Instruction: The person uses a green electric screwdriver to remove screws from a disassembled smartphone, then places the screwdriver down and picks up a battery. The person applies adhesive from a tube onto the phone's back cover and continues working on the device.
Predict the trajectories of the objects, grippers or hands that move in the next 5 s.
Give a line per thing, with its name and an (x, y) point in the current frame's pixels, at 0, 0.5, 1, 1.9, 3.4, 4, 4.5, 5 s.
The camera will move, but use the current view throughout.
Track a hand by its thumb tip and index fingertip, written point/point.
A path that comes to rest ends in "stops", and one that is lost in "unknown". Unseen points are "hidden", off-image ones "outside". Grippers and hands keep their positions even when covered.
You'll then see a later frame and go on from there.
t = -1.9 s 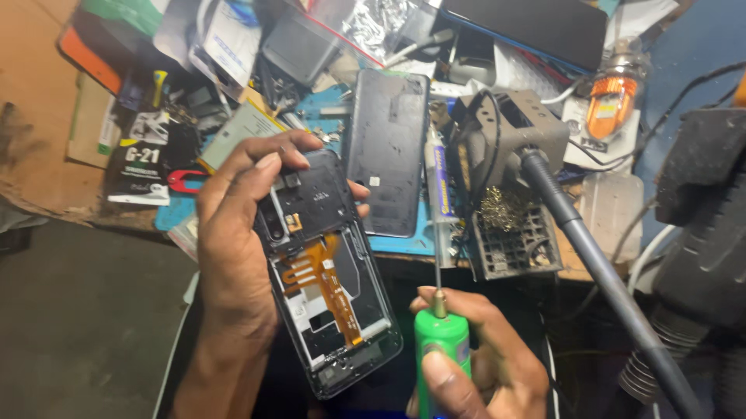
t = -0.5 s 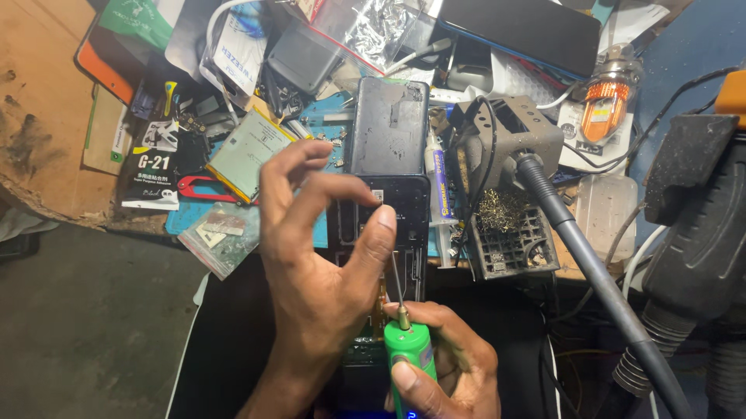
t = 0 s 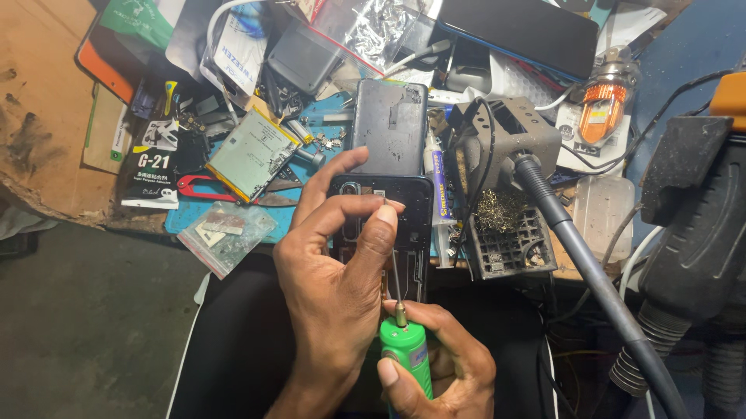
disassembled smartphone with orange flex cable: (390, 277) (365, 291) (353, 271) (337, 128) (329, 142) stops
green electric screwdriver: (407, 367) (398, 381) (405, 380) (385, 308) (381, 341) stops
left hand: (398, 210)/(392, 211) (276, 149)/(288, 161) (343, 187)/(342, 189) (254, 144)/(270, 100) (236, 143)/(273, 112) (237, 145)/(275, 114) (220, 149)/(275, 114) (221, 151)/(278, 116)
right hand: (387, 366)/(393, 310) (382, 380)/(388, 336) (392, 377)/(390, 318) (364, 279)/(370, 224) (357, 325)/(364, 267) (356, 326)/(364, 268) (351, 336)/(357, 276) (350, 339)/(354, 277)

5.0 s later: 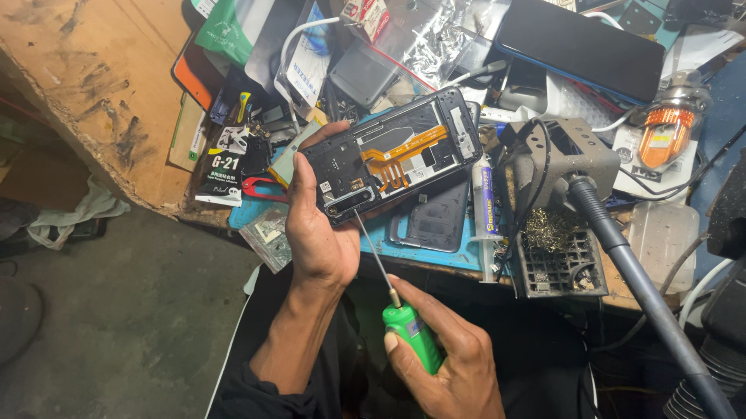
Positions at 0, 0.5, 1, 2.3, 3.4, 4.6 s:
right hand: (390, 340)/(396, 281) (392, 336)/(400, 277) (384, 344)/(391, 284) (379, 349)/(386, 291) (374, 350)/(381, 290) (389, 335)/(398, 280)

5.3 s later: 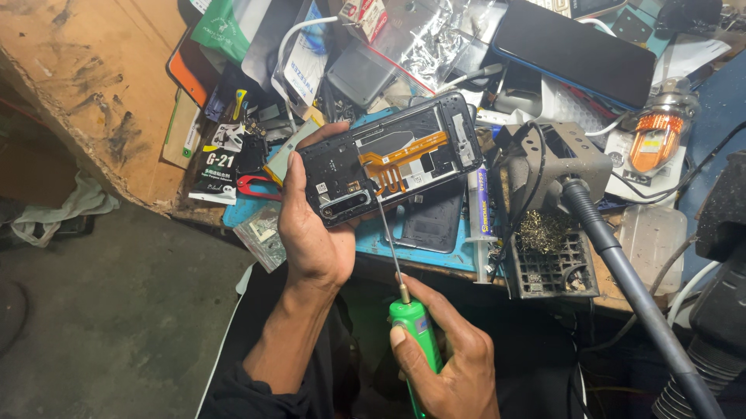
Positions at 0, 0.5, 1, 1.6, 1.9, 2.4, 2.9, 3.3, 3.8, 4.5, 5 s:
disassembled smartphone with orange flex cable: (387, 159) (390, 161) (393, 164) (397, 183) (406, 222) (382, 223) (356, 213) (354, 221) (427, 267) (420, 262) (411, 259)
green electric screwdriver: (416, 351) (429, 349) (443, 346) (451, 339) (475, 346) (440, 351) (421, 358) (435, 352) (443, 356) (458, 365) (465, 359)
left hand: (286, 152)/(338, 127) (287, 153)/(339, 126) (298, 153)/(341, 130) (323, 158)/(344, 148) (333, 177)/(356, 169) (250, 152)/(322, 140) (362, 177)/(334, 105) (359, 181)/(307, 110) (409, 191)/(424, 143) (435, 187)/(414, 135) (396, 159)/(395, 128)
right hand: (398, 332)/(402, 273) (408, 321)/(419, 265) (428, 313)/(447, 263) (445, 320)/(473, 265) (467, 327)/(496, 274) (430, 333)/(445, 275) (414, 341)/(412, 279) (434, 331)/(435, 273) (425, 336)/(432, 291) (468, 318)/(437, 284) (458, 332)/(440, 291)

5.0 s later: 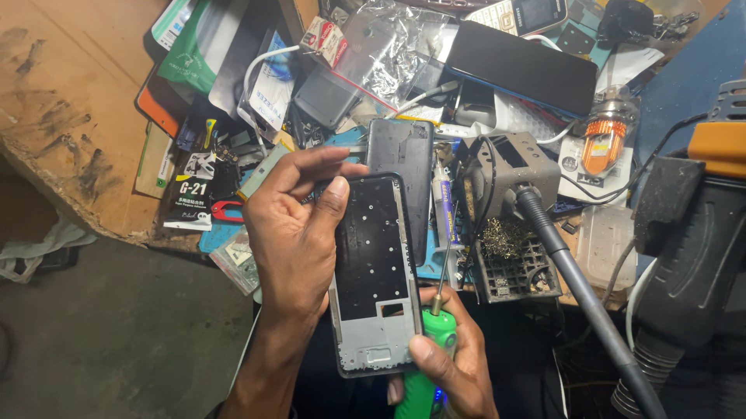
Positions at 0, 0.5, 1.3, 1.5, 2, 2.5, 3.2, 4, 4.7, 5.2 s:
disassembled smartphone with orange flex cable: (371, 275) (385, 271) (388, 259) (349, 252) (344, 252) (367, 285) (353, 262) (345, 255) (352, 254) (357, 253)
green electric screwdriver: (428, 367) (431, 370) (444, 354) (408, 372) (441, 361) (435, 363) (410, 362) (411, 374) (417, 375) (417, 376)
left hand: (349, 181)/(346, 152) (330, 174)/(397, 153) (400, 208)/(366, 143) (397, 232)/(340, 145) (323, 204)/(299, 161) (373, 225)/(388, 233) (341, 199)/(352, 208) (323, 202)/(336, 227) (262, 199)/(302, 176) (311, 220)/(304, 161)
right hand: (418, 342)/(405, 301) (422, 340)/(415, 298) (401, 348)/(418, 301) (350, 376)/(384, 306) (410, 336)/(424, 290) (399, 343)/(417, 291) (378, 353)/(391, 292) (398, 348)/(392, 296) (411, 348)/(401, 298) (413, 346)/(400, 297)

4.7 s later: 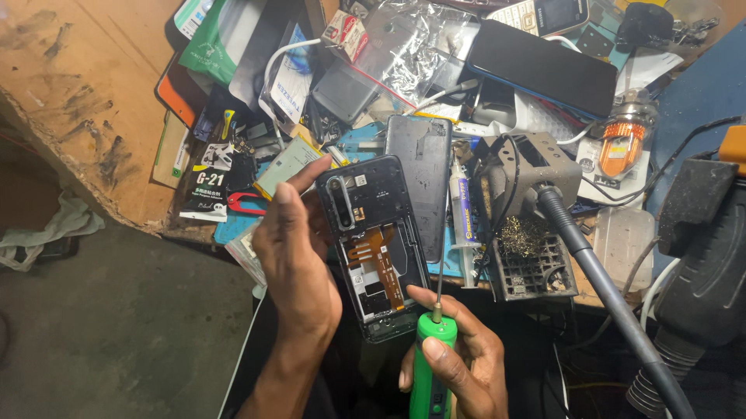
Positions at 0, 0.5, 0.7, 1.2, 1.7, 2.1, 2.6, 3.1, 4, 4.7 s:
disassembled smartphone with orange flex cable: (373, 248) (378, 246) (383, 245) (383, 248) (297, 226) (304, 239) (335, 247) (371, 241) (424, 311) (402, 321)
green electric screwdriver: (432, 370) (433, 371) (434, 369) (428, 376) (436, 355) (430, 330) (422, 219) (391, 182) (336, 116) (216, 91)
left hand: (286, 190)/(324, 168) (334, 212)/(326, 153) (352, 221)/(329, 149) (347, 204)/(379, 152) (231, 180)/(274, 131) (250, 188)/(300, 139) (281, 191)/(349, 151) (313, 211)/(360, 196) (352, 84)/(302, 56) (257, 76)/(189, 27)
right hand: (429, 343)/(415, 294) (431, 341)/(415, 293) (433, 339)/(414, 292) (421, 349)/(396, 310) (427, 336)/(447, 267) (422, 323)/(439, 239) (405, 196)/(405, 165) (388, 220)/(375, 211) (439, 307)/(431, 290) (416, 314)/(404, 293)

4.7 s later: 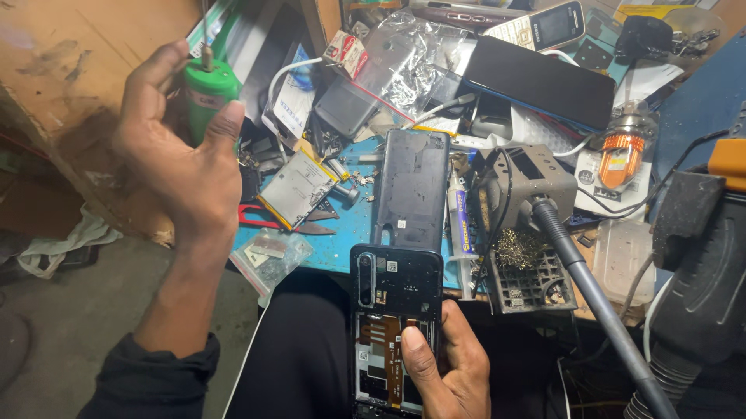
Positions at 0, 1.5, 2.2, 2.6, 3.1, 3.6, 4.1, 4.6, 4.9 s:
disassembled smartphone with orange flex cable: (395, 335) (396, 335) (397, 336) (401, 333) (363, 319) (350, 284) (372, 274) (380, 264) (378, 269)
green electric screwdriver: (213, 111) (342, 116) (341, 129) stops
left hand: (251, 97)/(188, 51) (372, 84)/(326, 60) (367, 101)/(331, 72) (331, 197)/(351, 181) (328, 246)/(379, 213) (317, 216)/(361, 182) (337, 197)/(386, 167) (332, 198)/(341, 173) (314, 196)/(313, 179)
right hand: (408, 328)/(399, 306) (406, 328)/(399, 321) (409, 328)/(400, 320) (416, 321)/(403, 312) (424, 313)/(404, 296) (411, 293)/(404, 262) (401, 282)/(417, 240) (412, 277)/(415, 243) (408, 280)/(408, 251)

